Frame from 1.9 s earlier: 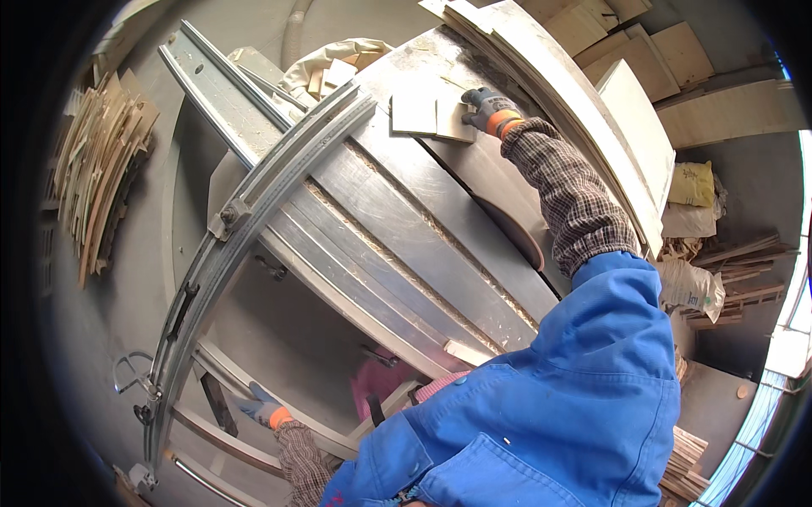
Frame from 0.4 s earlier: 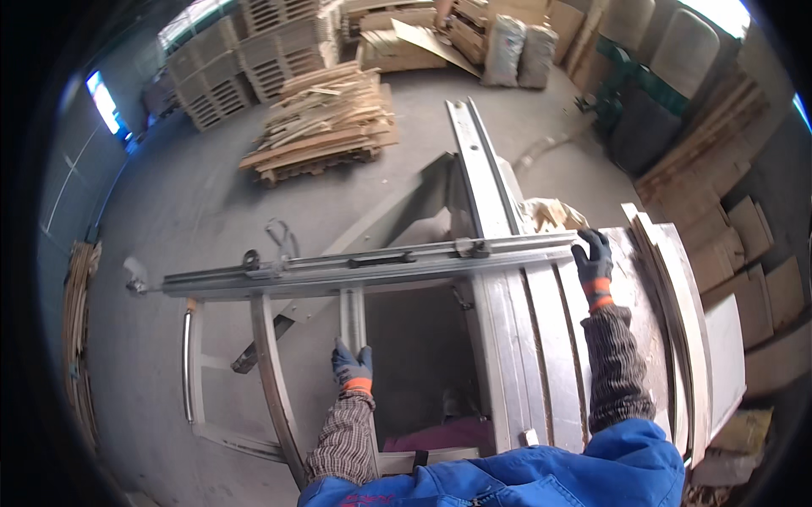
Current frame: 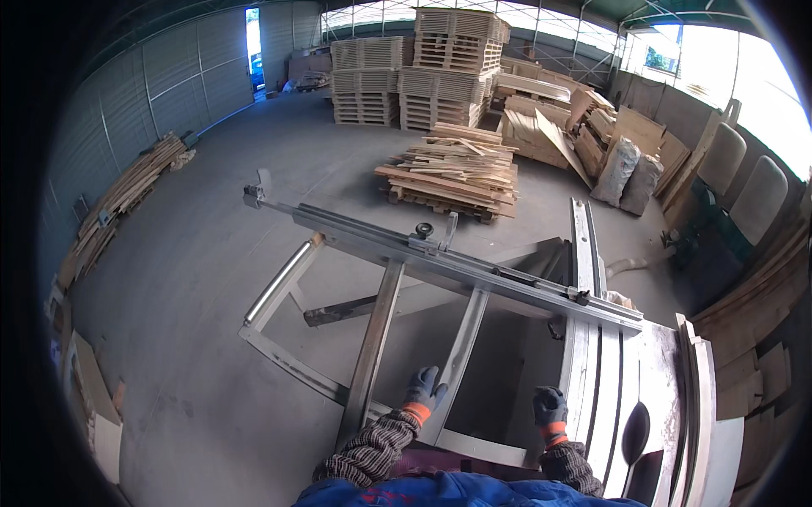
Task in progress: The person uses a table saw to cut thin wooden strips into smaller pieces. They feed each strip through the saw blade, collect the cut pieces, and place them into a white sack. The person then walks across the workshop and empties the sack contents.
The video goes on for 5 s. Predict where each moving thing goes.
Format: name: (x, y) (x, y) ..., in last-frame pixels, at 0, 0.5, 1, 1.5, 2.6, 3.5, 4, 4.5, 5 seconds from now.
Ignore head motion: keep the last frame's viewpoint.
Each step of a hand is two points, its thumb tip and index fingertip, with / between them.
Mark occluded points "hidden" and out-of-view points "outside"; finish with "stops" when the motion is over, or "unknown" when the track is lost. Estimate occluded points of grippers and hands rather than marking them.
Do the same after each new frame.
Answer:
left hand: (445, 388)/(434, 369) outside outside outside (153, 433)/(156, 438) (142, 330)/(143, 335) (149, 257)/(149, 258) (194, 207)/(195, 208) (244, 200)/(246, 201)
right hand: (539, 399)/(539, 389) (400, 439)/(398, 429) (359, 501)/(353, 489) (355, 485)/(366, 482) (204, 361)/(211, 360) (178, 238)/(179, 236) (185, 292)/(187, 298) (211, 272)/(211, 275) (247, 237)/(250, 242)

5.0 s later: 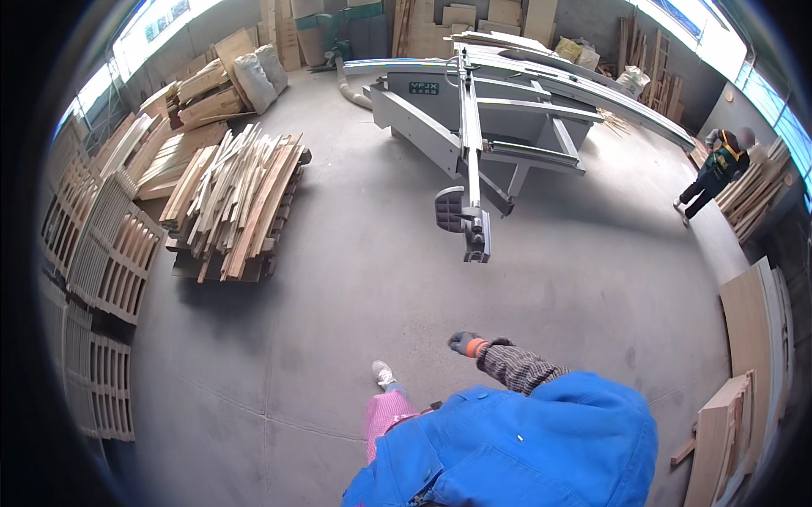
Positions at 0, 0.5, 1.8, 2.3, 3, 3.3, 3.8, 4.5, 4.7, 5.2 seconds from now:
left hand: (376, 451)/(372, 451) (265, 287)/(264, 288) (342, 198)/(341, 200) (336, 206)/(334, 208) (311, 204)/(311, 204) (285, 227)/(283, 230) (284, 200)/(282, 204) (285, 171)/(283, 177) (285, 151)/(284, 157) (281, 110)/(279, 113)
right hand: (469, 342)/(469, 340) (462, 351)/(465, 356) (401, 266)/(405, 271) (407, 268)/(412, 272) (426, 262)/(433, 265) (398, 260)/(405, 261) (390, 198)/(395, 202) (368, 122)/(372, 125) (354, 90)/(357, 92) (366, 77)/(369, 81)

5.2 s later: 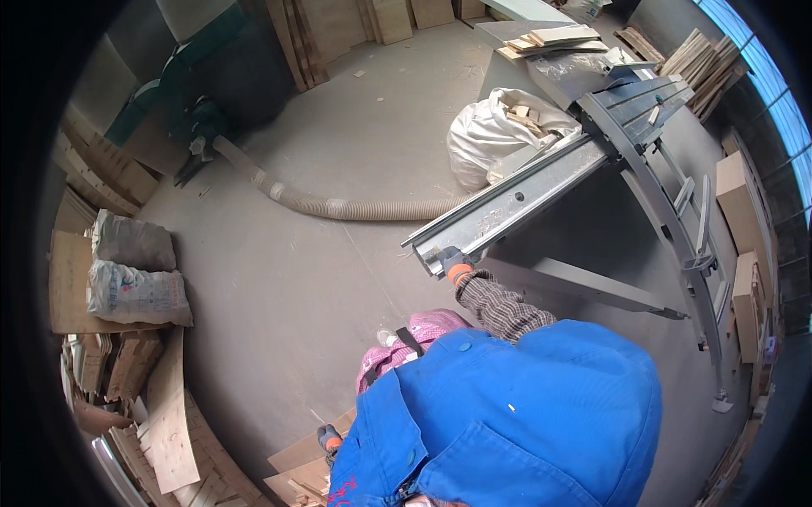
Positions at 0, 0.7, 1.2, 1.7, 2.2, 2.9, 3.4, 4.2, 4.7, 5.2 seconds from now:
white sack of wood offcuts: (505, 134) (505, 134) (505, 134) (505, 134) (505, 134) (505, 134) (515, 135) (504, 103) (483, 105) (473, 84)
metal claw hammer: hidden (537, 149) (537, 149) (537, 149) (537, 149) (542, 153) (545, 174) stops
left hand: (329, 421)/(325, 421) (252, 274)/(250, 274) (266, 172)/(265, 174) (360, 79)/(358, 82) (427, 80)/(424, 86) (488, 113)/(473, 113) (470, 107)/(465, 114) (445, 81)/(446, 86) (438, 72)/(439, 78) (437, 61)/(437, 65)
right hand: (436, 254)/(442, 255) (452, 266)/(456, 275) (451, 230)/(452, 239) (425, 162)/(430, 169) (486, 161)/(493, 170) (509, 175)/(512, 184) (505, 190)/(506, 200) (517, 144)/(526, 164) (510, 151)/(504, 152) (490, 124)/(488, 131)

